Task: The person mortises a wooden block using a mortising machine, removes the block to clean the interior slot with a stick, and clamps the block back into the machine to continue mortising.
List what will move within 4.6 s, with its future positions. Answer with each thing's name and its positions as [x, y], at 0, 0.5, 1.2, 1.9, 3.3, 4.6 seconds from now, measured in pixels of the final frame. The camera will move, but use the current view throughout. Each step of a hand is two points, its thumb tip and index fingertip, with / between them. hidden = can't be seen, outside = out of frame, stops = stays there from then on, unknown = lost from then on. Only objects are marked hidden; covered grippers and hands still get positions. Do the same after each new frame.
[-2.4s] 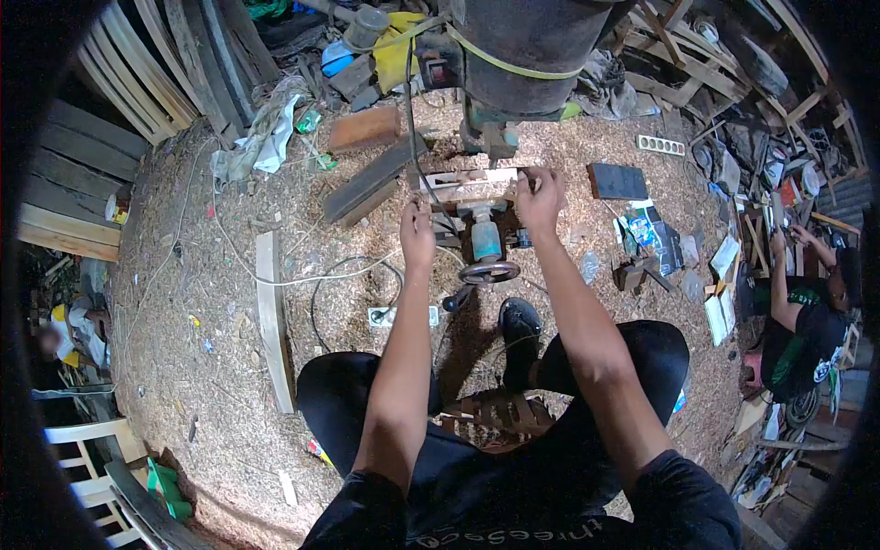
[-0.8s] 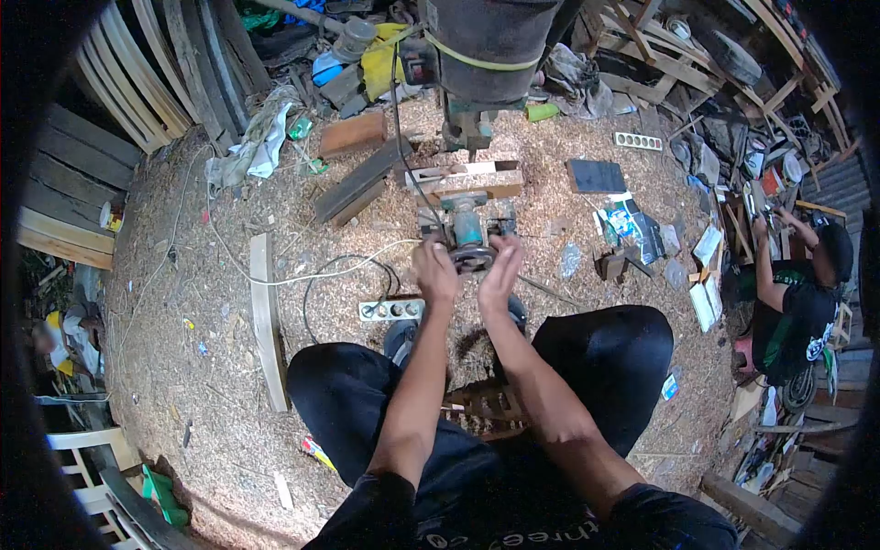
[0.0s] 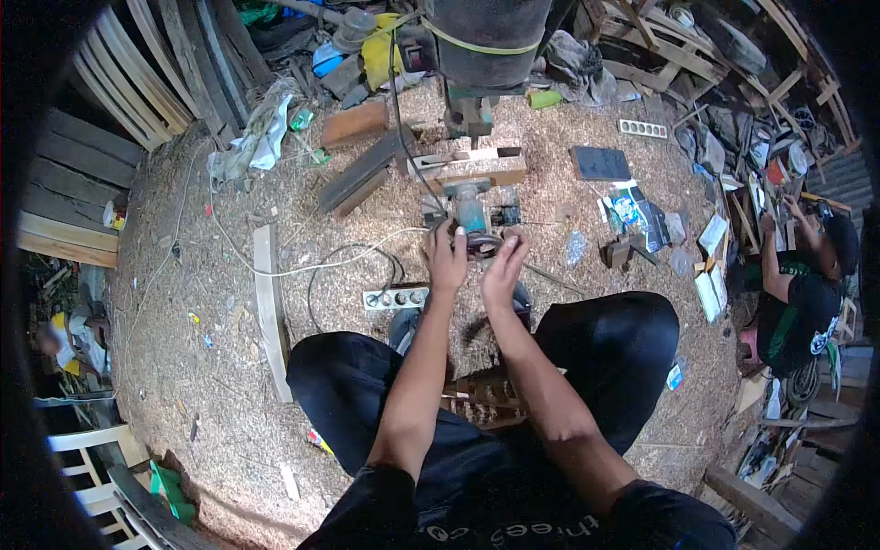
black crank handle with ball knob: hidden [456, 270] [475, 271] [493, 271] [498, 265] [498, 265]
left hand: [453, 235]/[445, 228] [459, 272]/[454, 265] [480, 274]/[479, 260] [503, 274]/[500, 257] [463, 239]/[463, 226] [450, 231]/[467, 231]
right hand: [512, 243]/[511, 234] [506, 244]/[496, 249] [510, 243]/[499, 250] [513, 240]/[511, 238] [513, 228]/[502, 236] [488, 217]/[484, 228]

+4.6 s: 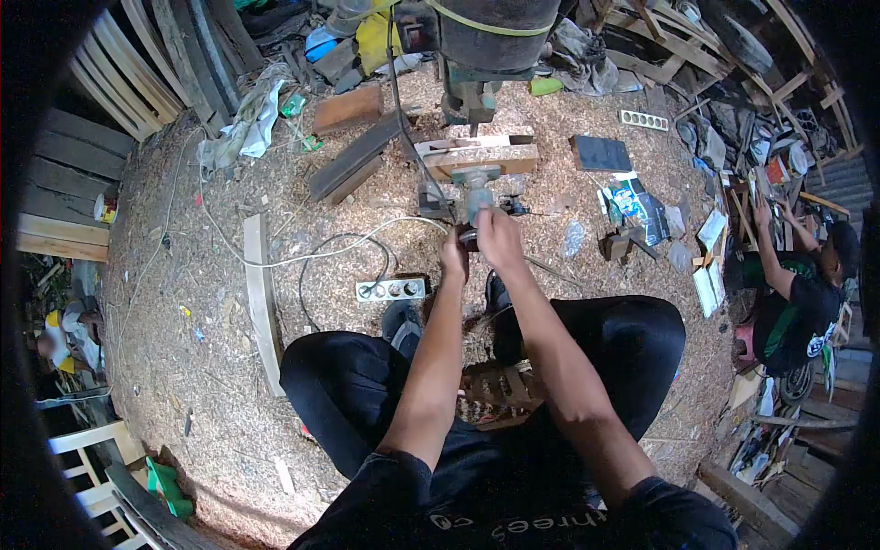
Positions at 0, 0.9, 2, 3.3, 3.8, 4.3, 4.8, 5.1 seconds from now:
left hand: [447, 221]/[464, 222] [460, 204]/[475, 224] [467, 203]/[469, 227] [463, 204]/[470, 229] [481, 203]/[476, 224] [462, 199]/[471, 227] [450, 212]/[450, 210] [440, 144]/[427, 127]
right hand: [488, 208]/[484, 219] [500, 199]/[498, 219] [493, 205]/[494, 223] [498, 213]/[496, 224] [502, 217]/[502, 224] [500, 209]/[500, 223] [519, 200]/[526, 195] [515, 152]/[530, 139]

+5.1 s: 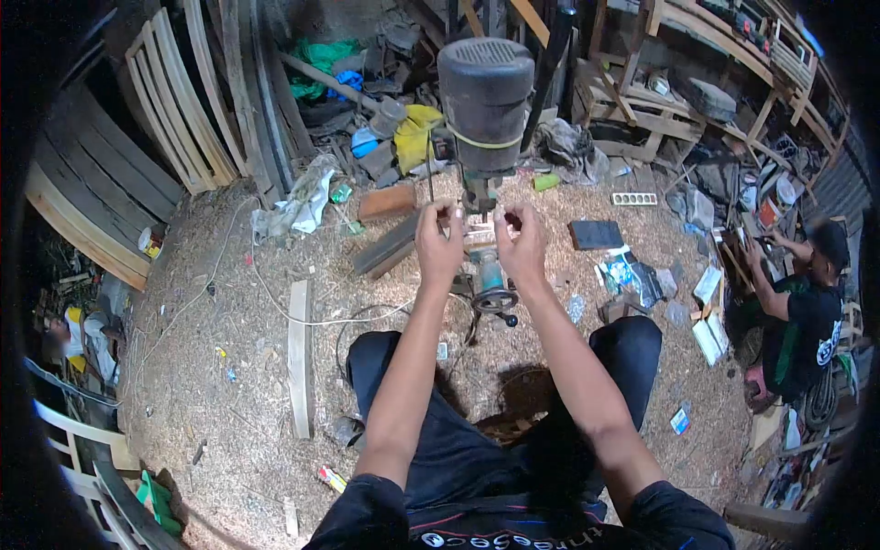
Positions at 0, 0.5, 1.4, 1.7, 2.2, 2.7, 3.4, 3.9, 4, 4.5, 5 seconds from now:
long teal lever with black grip: [547, 69] [547, 69] [547, 69] [549, 67] [548, 84] [556, 170] [550, 205] [538, 229] [538, 229] [537, 231] [549, 198]
left hand: [456, 215]/[449, 205] [430, 157]/[423, 137] [455, 111]/[448, 84] [484, 86]/[465, 53] [490, 99]/[469, 58] [490, 130]/[465, 77] [483, 174]/[462, 121] [473, 265]/[462, 232] [480, 271]/[470, 242] [494, 278]/[487, 252] [472, 278]/[463, 254]
right hand: [500, 219]/[509, 211] [491, 149]/[500, 142] [547, 86]/[575, 74] [541, 0]/[561, 8] [584, 10]/[559, 30] [563, 143]/[574, 171] [561, 239]/[570, 254] [543, 287]/[549, 283] [543, 289]/[549, 284] [541, 290]/[547, 281] [557, 207]/[561, 218]

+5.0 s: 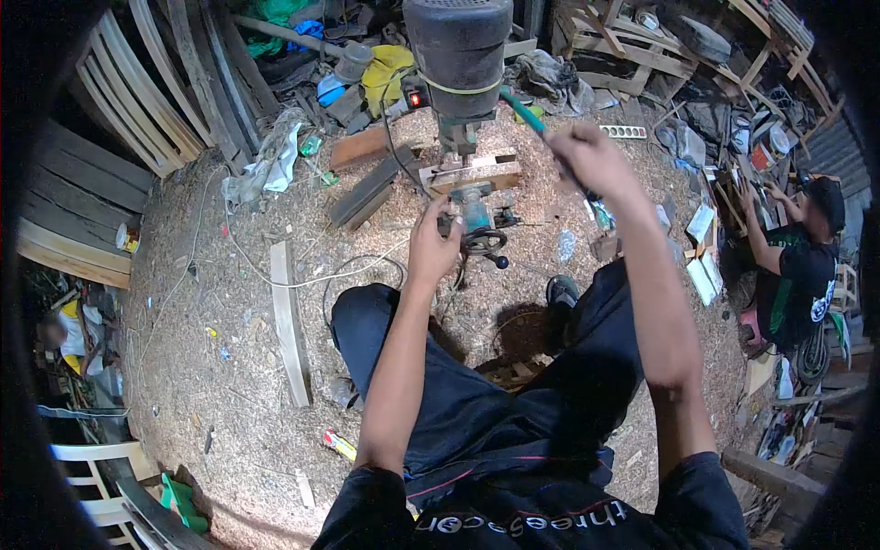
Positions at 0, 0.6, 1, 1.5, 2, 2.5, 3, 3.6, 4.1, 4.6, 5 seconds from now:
long teal lever with black grip: [539, 129] [530, 35] [518, 34] [518, 34] [518, 34] [518, 34] [518, 34] outside [546, 56] [535, 93] [538, 136]
left hand: [456, 222]/[444, 196] [452, 223]/[439, 200] [453, 221]/[444, 198] [471, 257]/[463, 222] [465, 240]/[463, 227] [470, 247]/[467, 225] [472, 241]/[470, 224] [457, 8]/outside [469, 33]/outside [480, 110]/[456, 55] [471, 164]/[455, 116]
right hand: [550, 139]/[554, 151] outside [537, 83]/[555, 78] [485, 263]/[499, 271] [482, 261]/[497, 270] [493, 255]/[505, 260] [512, 253]/[524, 255] outside [633, 9]/[580, 26] [560, 106]/[555, 86] [556, 195]/[562, 150]

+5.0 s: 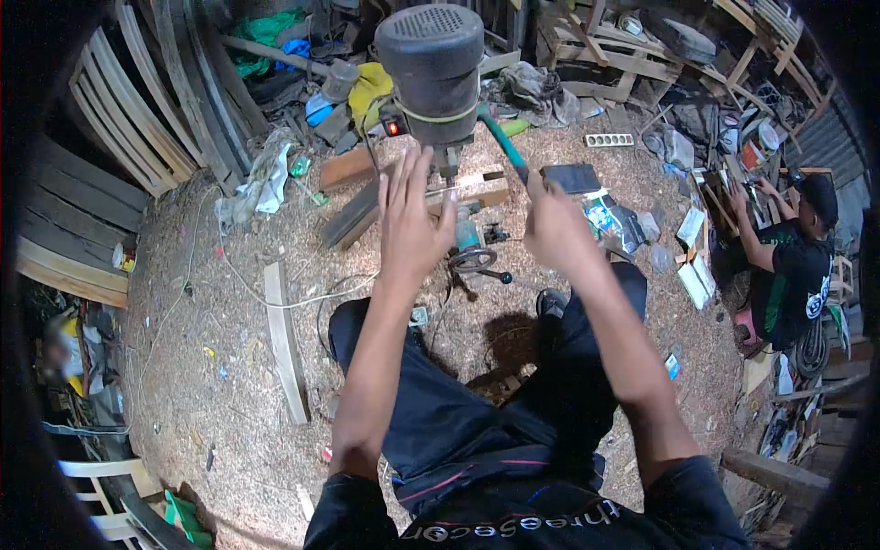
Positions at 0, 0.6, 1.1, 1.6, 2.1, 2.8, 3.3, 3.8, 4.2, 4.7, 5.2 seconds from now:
round metal handwheel: [473, 258] [473, 258] [473, 258] [473, 258] [473, 258] [473, 258] [474, 259] [467, 260] [466, 260] [459, 261] [451, 264]
black crank handle with ball knob: [494, 274] [494, 274] [494, 274] [494, 274] [494, 274] [494, 274] [496, 275] [474, 278] [472, 277] [450, 286] [440, 288]
long teal lever with black grip: [516, 158] [502, 174] [503, 181] [512, 159] [523, 107] [494, 56] [487, 68] stops
left hand: [446, 194]/[428, 149] [450, 257]/[436, 221] [464, 266]/[452, 230] [455, 253]/[443, 226] [409, 220]/[401, 200] [428, 232]/[422, 214] [462, 271]/[457, 249] [452, 267]/[450, 252] [440, 254]/[449, 255] [427, 254]/[440, 256] [398, 295]/[391, 279]
right hand: [532, 219]/[538, 173] [529, 261]/[529, 223] [522, 271]/[522, 230] [532, 199]/[532, 181] [550, 53]/[547, 88] outside [498, 277]/[509, 279] [467, 282]/[482, 274] [468, 284]/[478, 280] [444, 288]/[447, 286] [431, 292]/[441, 286]

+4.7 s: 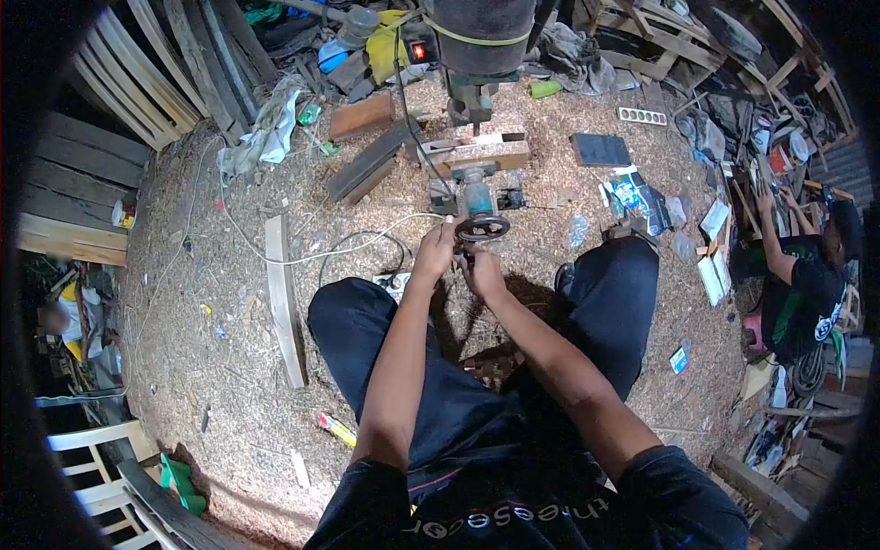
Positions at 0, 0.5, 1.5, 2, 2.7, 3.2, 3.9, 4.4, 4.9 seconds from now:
round metal handwheel: [483, 228] [474, 231] [474, 231] [474, 231] [470, 231] [472, 229] [478, 233] [492, 252] [492, 252]
black crank handle with ball knob: [470, 254] [459, 256] [445, 262] [445, 262] [442, 255] [446, 254] [461, 251] [467, 279] [467, 279]
long teal lever with black grip: [542, 19] [542, 19] [542, 19] [542, 19] [542, 19] [542, 19] [542, 19] [542, 19] outside
left hand: [448, 217]/[461, 220] [411, 260]/[403, 242] [426, 219]/[418, 200] [458, 115]/[451, 92] [440, 261]/[425, 244] [448, 259]/[441, 253] [471, 260]/[462, 248] [466, 147]/[452, 121] outside
right hand: [462, 255]/[466, 253] [447, 259]/[458, 253] [474, 217]/[479, 218] [593, 49]/[579, 57] [489, 235]/[488, 213] [493, 228]/[488, 213] [498, 229]/[496, 212] [565, 75]/[589, 55] unknown

